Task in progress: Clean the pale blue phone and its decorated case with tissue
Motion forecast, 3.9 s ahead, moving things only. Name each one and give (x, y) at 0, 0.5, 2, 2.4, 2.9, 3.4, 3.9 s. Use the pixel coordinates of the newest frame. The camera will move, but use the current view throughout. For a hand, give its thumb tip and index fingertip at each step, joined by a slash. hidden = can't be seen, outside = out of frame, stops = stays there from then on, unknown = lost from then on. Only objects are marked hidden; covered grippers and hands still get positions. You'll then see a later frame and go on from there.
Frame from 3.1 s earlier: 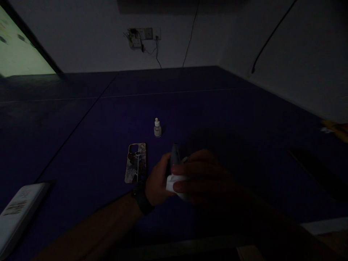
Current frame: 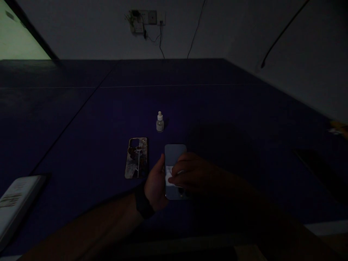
pale blue phone: (175, 164) (177, 177) (176, 174) (177, 171) (178, 179) (175, 178) (174, 176)
white tissue: (171, 175) (172, 153) (173, 168) (183, 150) (176, 151) (169, 166) (170, 156)
left hand: (166, 154)/(180, 162) (166, 154)/(179, 159) (163, 152)/(180, 151) (164, 153)/(183, 152) (163, 153)/(180, 152) (157, 151)/(180, 149) (156, 153)/(176, 149)
right hand: (177, 178)/(172, 176) (176, 162)/(167, 158) (176, 177)/(171, 175) (184, 164)/(178, 161) (180, 160)/(170, 152) (181, 201)/(164, 162) (180, 198)/(167, 159)

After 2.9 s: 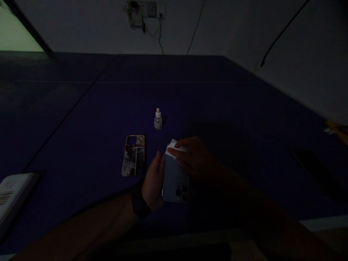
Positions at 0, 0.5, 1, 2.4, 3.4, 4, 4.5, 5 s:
pale blue phone: (176, 177) (171, 176) (172, 174) (165, 164) (163, 162) (164, 163) (165, 161) (176, 188)
white tissue: (174, 149) (166, 164) (168, 154) (180, 180) (176, 176) (175, 178) (177, 175) (202, 158)
left hand: (161, 151)/(178, 150) (155, 149)/(178, 147) (154, 151)/(174, 147) (153, 148)/(172, 145) (153, 147)/(172, 146) (154, 147)/(174, 146) (155, 147)/(174, 147) (164, 145)/(188, 152)
right hand: (178, 159)/(168, 151) (178, 199)/(162, 160) (177, 197)/(164, 157) (192, 210)/(172, 189) (193, 193)/(171, 189) (193, 191)/(171, 188) (189, 194)/(172, 185) (194, 171)/(183, 151)

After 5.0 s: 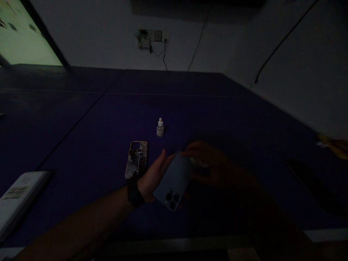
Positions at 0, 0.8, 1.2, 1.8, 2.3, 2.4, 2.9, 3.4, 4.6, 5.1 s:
pale blue phone: (173, 181) (160, 197) (172, 153) (168, 158) (175, 162) stops
white tissue: (198, 162) (180, 179) (180, 154) (185, 142) (189, 134) (182, 131) (176, 146) (167, 157) (168, 158) (166, 155)
left hand: (165, 150)/(186, 158) (149, 130)/(174, 156) (132, 128)/(134, 132) (131, 138)/(132, 139) (131, 138)/(132, 139) (131, 138)/(132, 139) (145, 143)/(147, 140) (160, 153)/(156, 154) (159, 159)/(161, 155) (158, 159)/(159, 155)
right hand: (191, 174)/(181, 156) (173, 197)/(172, 173) (168, 157)/(180, 152) (165, 160)/(180, 153) (183, 130)/(186, 127) (178, 127)/(180, 125) (178, 137)/(175, 135) (175, 149)/(176, 150) (172, 158)/(172, 146) (168, 161)/(170, 145)

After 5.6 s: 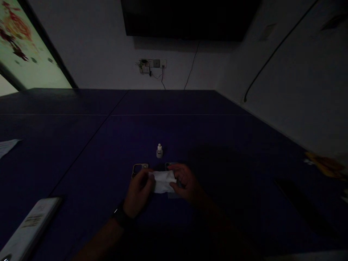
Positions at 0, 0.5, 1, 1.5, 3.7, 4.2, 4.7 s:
pale blue phone: (173, 194) (173, 194) (173, 194) (173, 194) (173, 194) (174, 177) (173, 173)
decorated phone case: (139, 170) (139, 170) (139, 170) (139, 170) (176, 178) (175, 177) (174, 173)
white tissue: (164, 181) (165, 181) (169, 173) (174, 154) stops
left hand: (154, 177)/(155, 177) (157, 177)/(159, 177) (156, 174)/(157, 181) (137, 165)/(139, 169) (175, 182)/(174, 175) unknown
right hand: (169, 185)/(170, 169) (170, 182)/(168, 177) (173, 170)/(173, 171) (176, 151)/(178, 147) (182, 173)/(179, 171) (177, 176)/(178, 178) (175, 179)/(175, 170)

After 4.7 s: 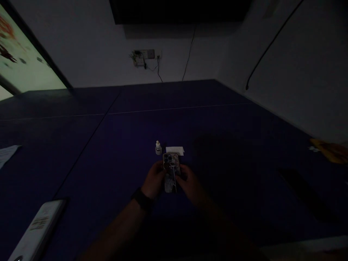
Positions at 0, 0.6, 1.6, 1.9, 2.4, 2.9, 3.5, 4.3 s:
pale blue phone: (171, 171) (162, 181) (151, 190) (151, 194) (137, 202) (134, 203) (138, 197) hidden
decorated phone case: (171, 172) (161, 184) (150, 193) (150, 197) (136, 205) (141, 203) (141, 199) (143, 187)
left hand: (169, 169)/(168, 164) (160, 175)/(159, 165) (152, 194)/(150, 187) (152, 197)/(151, 191) (152, 201)/(153, 189) (145, 206)/(150, 192) (149, 203)/(155, 193) (152, 189)/(151, 184)
right hand: (175, 175)/(175, 166) (171, 169)/(168, 166) (171, 189)/(167, 181) (172, 194)/(166, 182) (174, 193)/(167, 187) (173, 199)/(163, 192) (171, 195)/(164, 190) (164, 185)/(160, 185)

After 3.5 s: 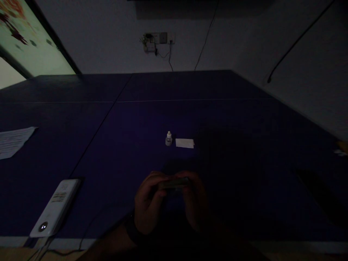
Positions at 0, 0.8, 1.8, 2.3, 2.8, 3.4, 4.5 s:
decorated phone case: (174, 186) (171, 181) (171, 177) (167, 164) (166, 168) (167, 171) (167, 171)
left hand: (165, 190)/(170, 182) (165, 178)/(164, 173) (165, 179)/(166, 172) (150, 161)/(147, 156) (171, 173)/(168, 151) (168, 176)/(171, 167) (170, 176)/(168, 169)
right hand: (185, 185)/(178, 180) (177, 175)/(172, 175) (176, 176)/(173, 173) (187, 167)/(188, 162) (170, 172)/(166, 164) (171, 172)/(170, 169) (173, 173)/(169, 162)

